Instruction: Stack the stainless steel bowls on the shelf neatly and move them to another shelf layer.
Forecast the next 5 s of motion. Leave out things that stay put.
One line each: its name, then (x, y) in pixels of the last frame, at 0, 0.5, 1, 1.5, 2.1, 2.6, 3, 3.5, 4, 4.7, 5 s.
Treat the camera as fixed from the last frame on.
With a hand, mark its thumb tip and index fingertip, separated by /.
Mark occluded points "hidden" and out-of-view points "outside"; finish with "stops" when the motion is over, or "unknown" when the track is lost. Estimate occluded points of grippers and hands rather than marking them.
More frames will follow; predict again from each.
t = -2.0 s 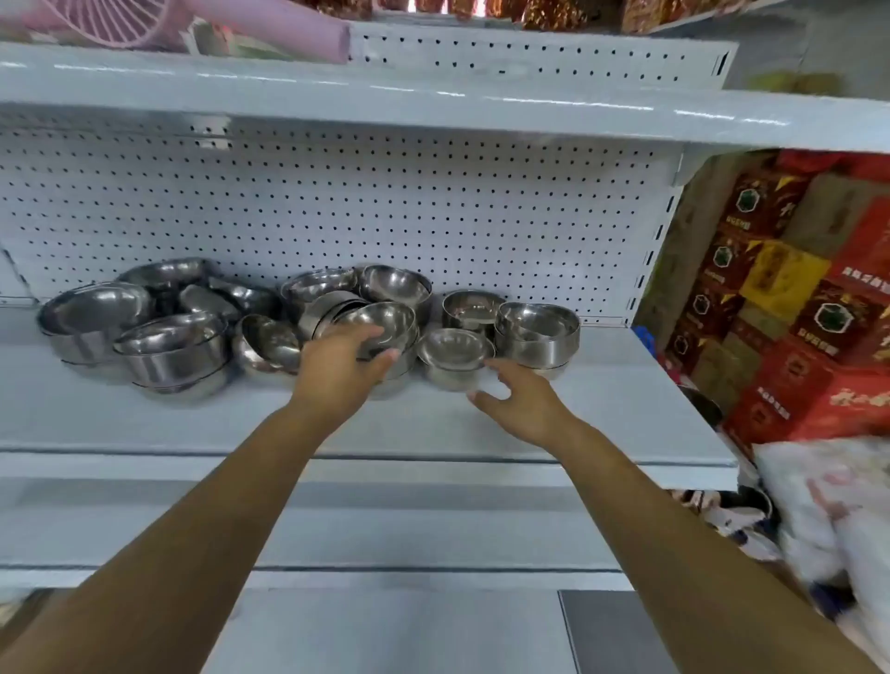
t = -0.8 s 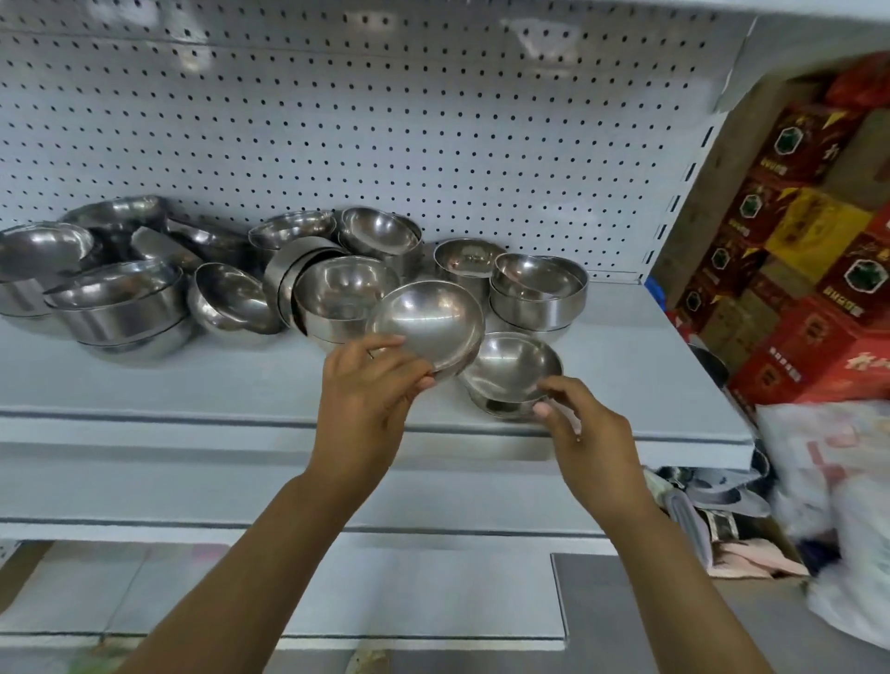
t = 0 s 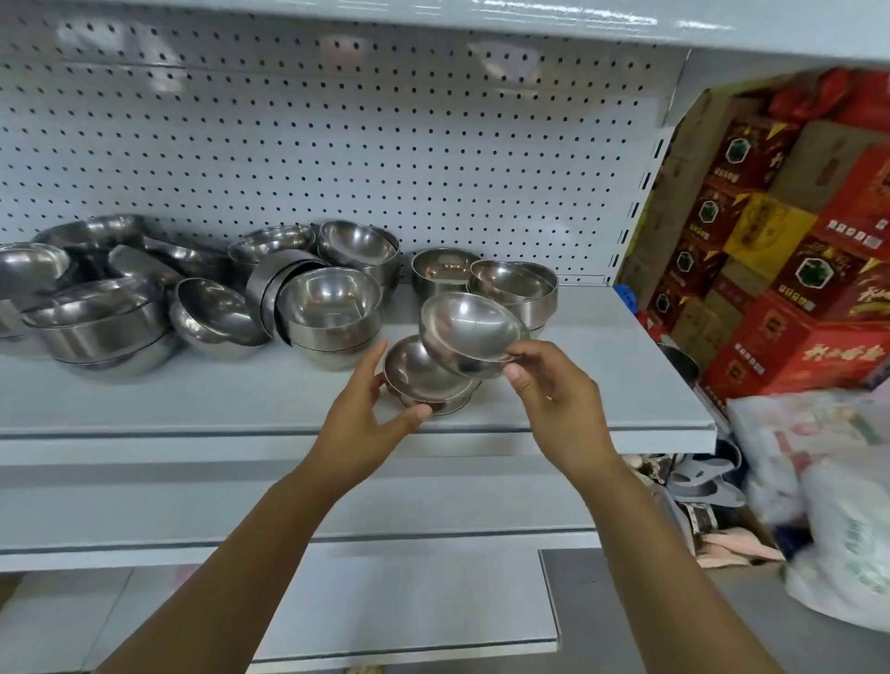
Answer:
small shallow steel bowl: (471, 333) (434, 358) (432, 351) (425, 352) (428, 350) (426, 350) (423, 356) (421, 366) (429, 359) (422, 358) (413, 368)
small shallow steel bowl: (510, 279) (510, 279) (510, 279) (495, 277) (499, 277) (499, 262) (443, 295) (426, 334) (432, 335) (424, 330) (414, 338)
left hand: (429, 412)/(398, 339) (407, 395)/(388, 343) (410, 377)/(388, 335) (417, 380)/(385, 336) (417, 380)/(387, 331) (415, 380)/(388, 332) (414, 377)/(388, 328) (411, 376)/(383, 327) (307, 348)/(295, 339) (229, 327)/(208, 337) (223, 319)/(202, 331)
right hand: (510, 370)/(507, 352) (470, 381)/(470, 347) (500, 294)/(508, 288) (483, 294)/(495, 307) (493, 292)/(501, 315) (501, 277)/(493, 283) (459, 329)/(458, 335) (441, 370)/(435, 369) (397, 398)/(479, 315) (386, 386)/(471, 311) (381, 398)/(459, 315)

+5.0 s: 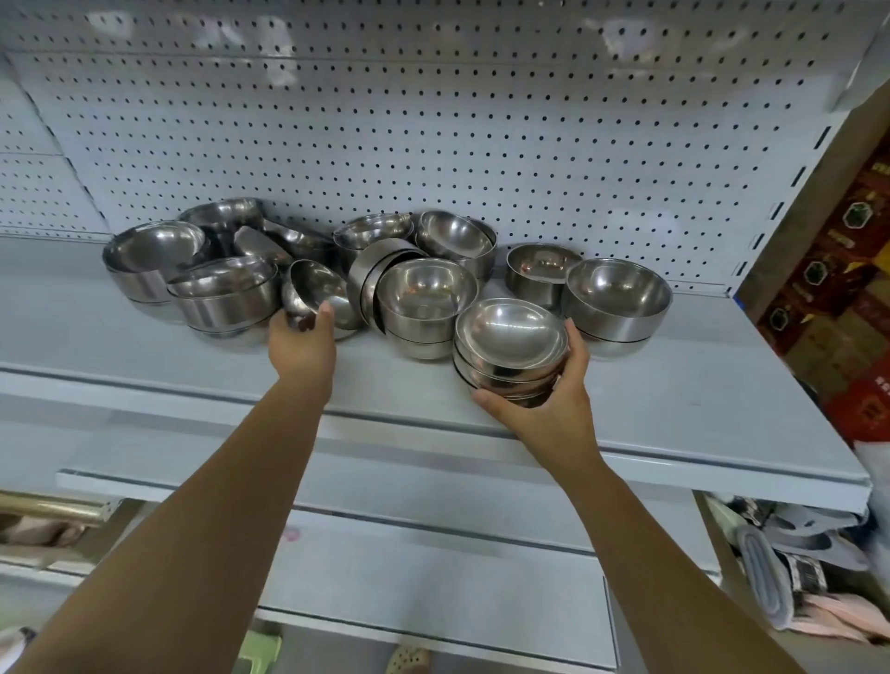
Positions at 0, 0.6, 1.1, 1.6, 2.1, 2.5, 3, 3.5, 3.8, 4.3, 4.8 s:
small shallow steel bowl: (506, 386) (507, 383) (508, 387) (509, 388) (513, 386) (516, 367) (509, 353) (508, 356) stops
small shallow steel bowl: (509, 370) (508, 367) (510, 371) (511, 374) (515, 371) (520, 353) (514, 341) (514, 344) stops
small shallow steel bowl: (512, 338) (510, 336) (516, 347) (513, 355) (517, 354) (523, 338) (518, 327) (519, 329) stops
small shallow steel bowl: (318, 295) (359, 253) (489, 296) (508, 319) (523, 319) (529, 303) (520, 293) (519, 298) (519, 308) (520, 321) (518, 313)
small shallow steel bowl: (453, 235) (453, 235) (453, 235) (453, 235) (453, 235) (453, 235) (457, 230) (448, 213) (501, 233) (524, 284) (529, 282)
left hand: (327, 302)/(307, 311) (357, 286)/(315, 276) (442, 277)/(446, 300) (457, 289)/(463, 320) (456, 274)/(449, 307) (453, 252)/(450, 240) (445, 254)/(441, 247) (461, 209)/(466, 203) (493, 249)/(499, 243) (492, 310)/(506, 278) (500, 316)/(501, 293)
right hand: (473, 397)/(561, 318) (474, 399)/(561, 315) (475, 401)/(560, 314) (480, 403)/(564, 313) (482, 395)/(568, 314) (485, 380)/(580, 307) (482, 368)/(578, 302) (482, 368)/(579, 309) (490, 366)/(579, 313) (502, 362)/(581, 316) (495, 377)/(583, 316)

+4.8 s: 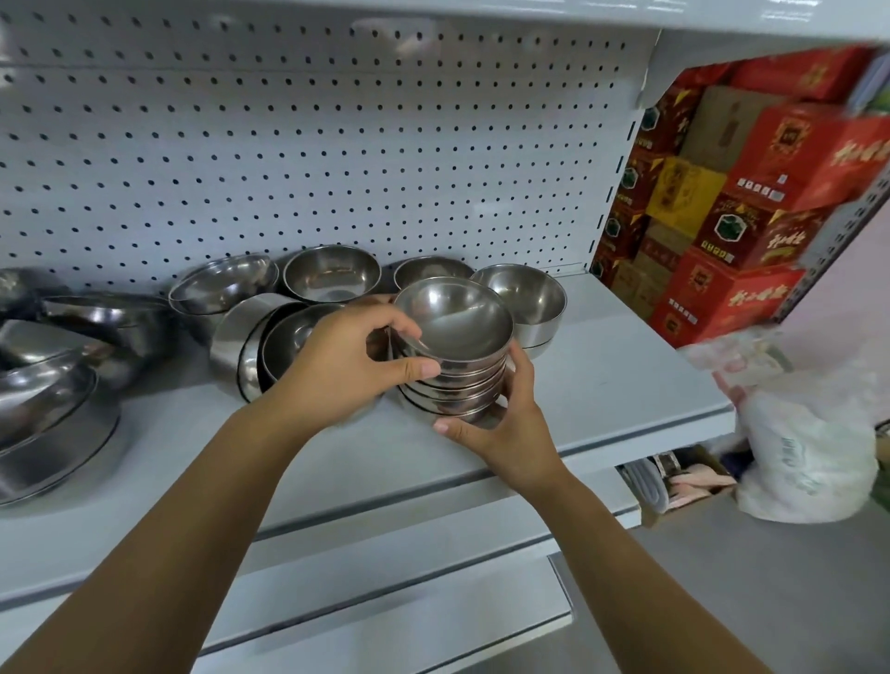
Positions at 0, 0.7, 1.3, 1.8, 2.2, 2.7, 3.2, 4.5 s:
small shallow steel bowl: (451, 407) (540, 434) outside outside outside outside outside outside
small shallow steel bowl: (452, 392) (546, 415) outside outside outside outside outside outside
small shallow steel bowl: (452, 377) (553, 395) outside outside outside outside outside outside
small shallow steel bowl: (453, 360) (560, 374) outside outside outside outside outside outside
small shallow steel bowl: (453, 322) (576, 331) outside outside outside outside outside outside
left hand: (436, 369)/(423, 338) (559, 383)/(536, 330) outside outside outside outside outside outside
right hand: (435, 426)/(501, 335) (528, 440)/(583, 369) outside outside outside outside outside outside

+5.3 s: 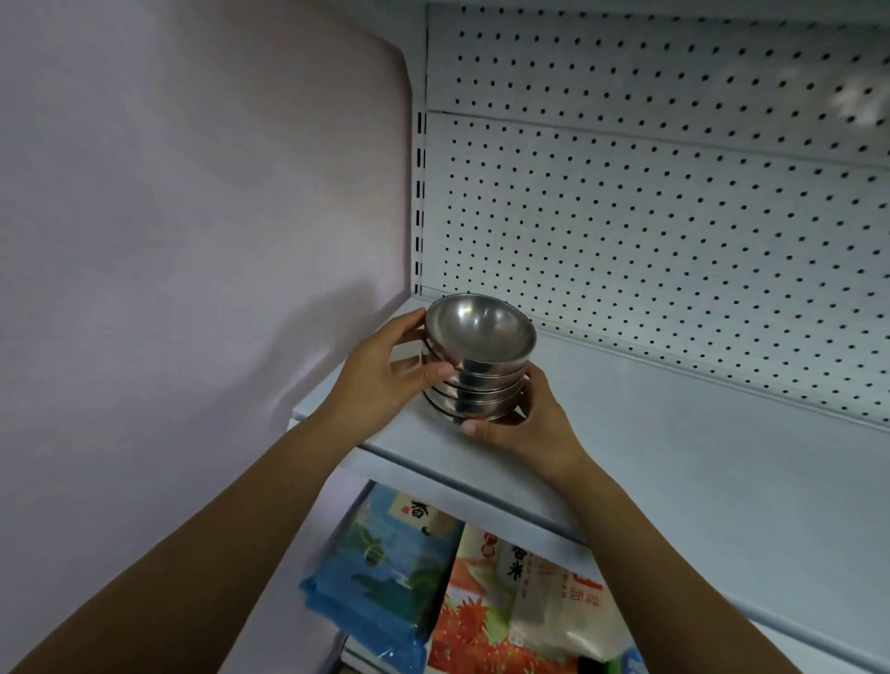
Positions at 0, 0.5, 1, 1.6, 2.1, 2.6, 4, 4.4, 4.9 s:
small shallow steel bowl: (474, 410) (442, 344) (442, 309) (443, 310) (443, 310) hidden hidden hidden hidden
small shallow steel bowl: (476, 397) (442, 331) (443, 298) (444, 296) (444, 296) hidden hidden hidden hidden
small shallow steel bowl: (477, 385) (442, 320) (443, 287) (445, 284) (445, 284) hidden hidden hidden hidden
small shallow steel bowl: (478, 368) (443, 306) (445, 274) (446, 271) (446, 271) hidden hidden hidden hidden
small shallow steel bowl: (480, 333) (445, 282) (447, 254) (447, 249) (447, 249) hidden hidden hidden hidden
left hand: (448, 368)/(434, 310) (373, 374)/(359, 368) (372, 375)/(361, 366) (375, 377)/(359, 363) (381, 430)/(359, 406) outside unknown
right hand: (464, 430)/(502, 361) (416, 356)/(459, 317) (421, 315)/(470, 292) (426, 333)/(476, 306) (476, 457)/(489, 399) outside unknown

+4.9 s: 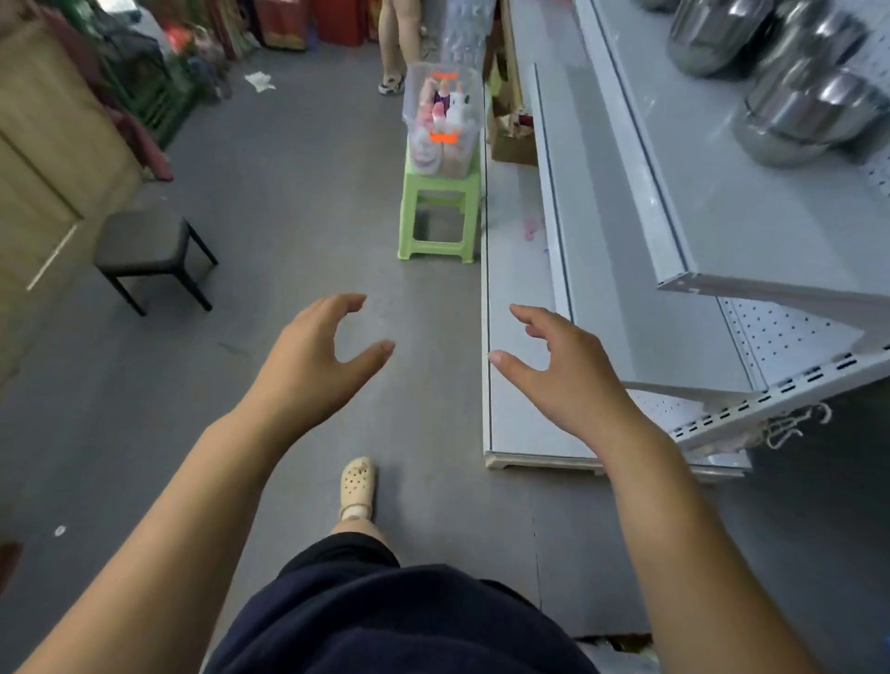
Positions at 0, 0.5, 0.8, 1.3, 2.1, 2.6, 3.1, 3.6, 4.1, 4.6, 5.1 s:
deep straight-sided steel bowl: (716, 21) (716, 21) (716, 21) (716, 21) (714, 19) (727, 9) (698, 43) (686, 63) (694, 69) (696, 65) (671, 82)
deep straight-sided steel bowl: (816, 104) (816, 104) (816, 104) (816, 104) (816, 104) (816, 104) (816, 104) (816, 104) (816, 104) (825, 74) (739, 56)
left hand: (390, 343)/(363, 297) (393, 125)/(387, 92) (497, 75)/(498, 45) (590, 28)/(595, 4) (666, 34)/outside (671, 28)/outside (666, 28)/outside (652, 24)/(696, 24) (656, 39)/(705, 30) (657, 33)/(713, 21) (660, 38)/(716, 23)
right hand: (495, 349)/(511, 301) (478, 161)/(506, 139) (561, 110)/(588, 94) (658, 57)/(690, 50) (673, 11)/(721, 9) (690, 3)/(708, 8) (658, 31)/(678, 37) (647, 47)/(692, 57) (740, 65)/(797, 69) (773, 50)/(786, 66) (691, 45)/(712, 48)

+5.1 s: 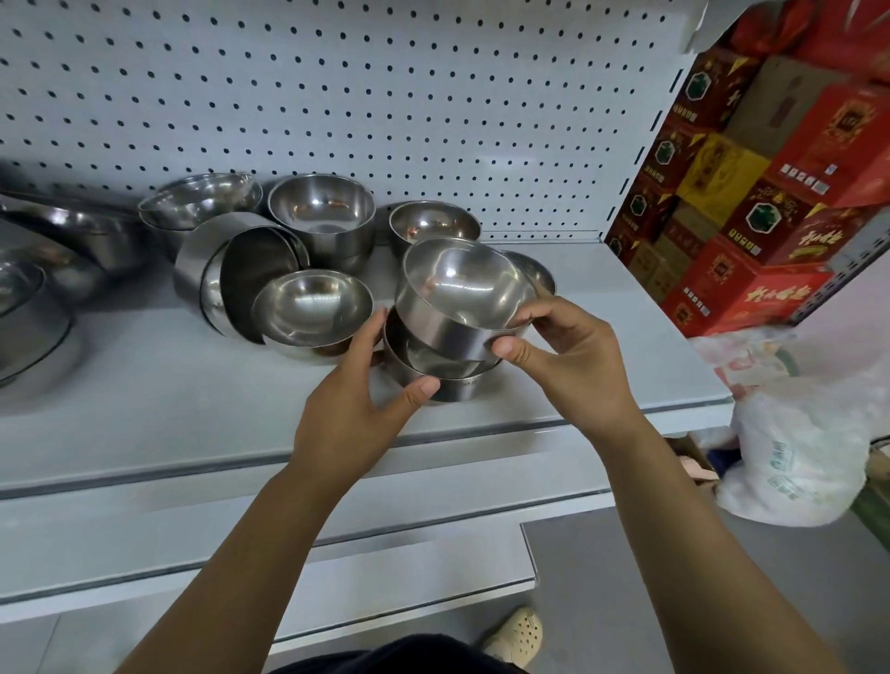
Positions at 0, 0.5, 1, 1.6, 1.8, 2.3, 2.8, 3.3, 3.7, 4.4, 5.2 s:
deep straight-sided steel bowl: (438, 372) (443, 381) (467, 372) (482, 368) (485, 366) (484, 367) (477, 368) (458, 379) (447, 384) (448, 374) (857, 406)
deep straight-sided steel bowl: (462, 297) (448, 315) (449, 319) (434, 324) (432, 323) (428, 325) (436, 327) (445, 357) (448, 351) (451, 351) (788, 380)
deep straight-sided steel bowl: (432, 227) (432, 227) (432, 227) (432, 227) (436, 234) (444, 225) (459, 210) (455, 283) (453, 285) (461, 287) (828, 317)
left hand: (435, 381)/(384, 303) (435, 381)/(385, 306) (478, 380)/(388, 293) (446, 395)/(395, 308) (449, 388)/(388, 311) (444, 390)/(387, 314) (442, 390)/(395, 308) (450, 381)/(393, 305) (430, 372)/(388, 314) (425, 314)/(410, 239) (827, 312)/(781, 282)
right hand: (494, 348)/(508, 327) (484, 363)/(487, 324) (525, 244)/(524, 233) (463, 245)/(459, 231) (462, 246)/(463, 240) (473, 224)/(477, 225) (514, 223)/(533, 217) (508, 299)/(515, 286) (513, 325)/(528, 270) (450, 404)/(491, 322) (806, 431)/(840, 355)

